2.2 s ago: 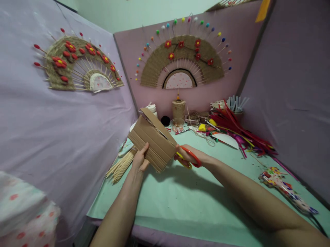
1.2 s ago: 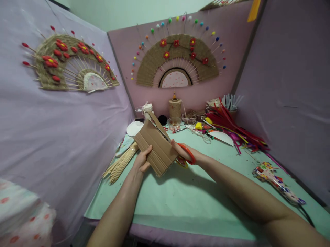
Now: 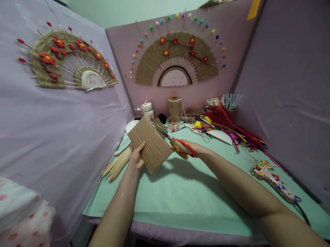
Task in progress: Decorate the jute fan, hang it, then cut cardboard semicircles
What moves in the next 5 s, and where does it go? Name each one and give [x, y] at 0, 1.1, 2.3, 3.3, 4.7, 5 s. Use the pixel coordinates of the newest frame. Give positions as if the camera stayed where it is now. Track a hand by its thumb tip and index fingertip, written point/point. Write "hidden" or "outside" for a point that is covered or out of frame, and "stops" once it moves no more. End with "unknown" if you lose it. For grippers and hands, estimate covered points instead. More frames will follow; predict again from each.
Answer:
red and yellow scissors: [178, 145] [178, 131] [192, 148] [209, 136] [181, 158] [181, 156]
large cardboard sheet: [150, 144] [162, 174] [142, 136] stops
cardboard strip / semicircle piece: [160, 128] [162, 126] [172, 129] [175, 157] [160, 129] [166, 132]
left hand: [146, 142]/[147, 139] [159, 165]/[164, 157] [158, 134]/[159, 134] [171, 155]/[174, 152] [156, 135]/[154, 134] [163, 137]/[161, 136]
right hand: [171, 136]/[175, 150] [171, 135]/[175, 136] [186, 136]/[177, 141] [197, 134]/[202, 137] [170, 159]/[179, 164] [171, 156]/[179, 162]

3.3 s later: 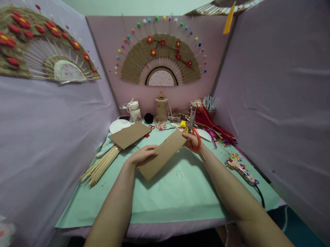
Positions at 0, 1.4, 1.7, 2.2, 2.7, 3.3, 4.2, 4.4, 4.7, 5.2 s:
red and yellow scissors: [192, 134] [167, 155] [167, 154] [167, 153] [168, 153] [167, 154] [170, 153] stops
cardboard strip / semicircle piece: [162, 155] [147, 128] [153, 131] [153, 132] [154, 133] [152, 133] [151, 140] stops
small cardboard rectangle: hidden hidden hidden hidden hidden hidden [174, 130] [174, 129] [174, 130] [169, 141]
left hand: [158, 154]/[160, 150] [143, 134]/[140, 133] [150, 136]/[147, 135] [151, 136]/[148, 135] [152, 137]/[150, 137] [150, 137]/[147, 137] [157, 139]/[154, 138] stops
right hand: [182, 133]/[186, 135] [156, 157]/[165, 162] [157, 154]/[165, 160] [158, 153]/[165, 161] [161, 148]/[163, 160] [159, 150]/[164, 161] [161, 145]/[163, 158] [161, 144]/[166, 159] [162, 143]/[165, 158] [164, 141]/[168, 155]

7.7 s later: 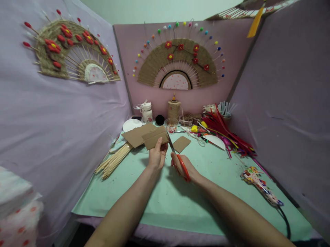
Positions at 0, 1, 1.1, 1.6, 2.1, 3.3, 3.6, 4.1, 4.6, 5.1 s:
right hand: [171, 151]/[172, 165] [171, 151]/[174, 165] [172, 150]/[173, 164] [171, 153]/[176, 163] [175, 151]/[175, 163] [173, 152]/[178, 166] stops

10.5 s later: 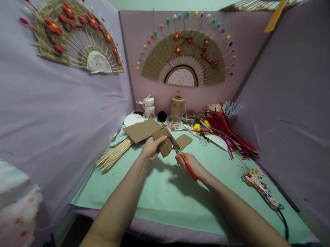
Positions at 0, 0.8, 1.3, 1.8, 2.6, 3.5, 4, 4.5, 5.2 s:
left hand: [169, 136]/[166, 134] [167, 135]/[164, 132] [171, 138]/[168, 137] [171, 139]/[168, 136] [163, 131]/[160, 131] [171, 139]/[170, 139] stops

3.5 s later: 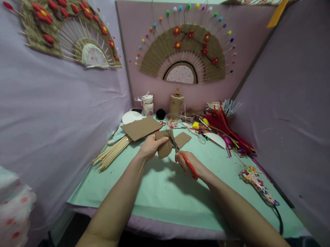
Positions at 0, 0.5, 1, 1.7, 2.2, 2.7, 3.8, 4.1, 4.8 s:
cardboard strip / semicircle piece: [164, 143] [164, 144] [165, 144] [165, 145] [165, 146] [163, 147] [164, 150] stops
left hand: [170, 137]/[168, 137] [170, 137]/[168, 138] [170, 136]/[168, 137] [170, 137]/[169, 138] [169, 137]/[168, 138] [169, 140]/[168, 141] [172, 142]/[171, 143] stops

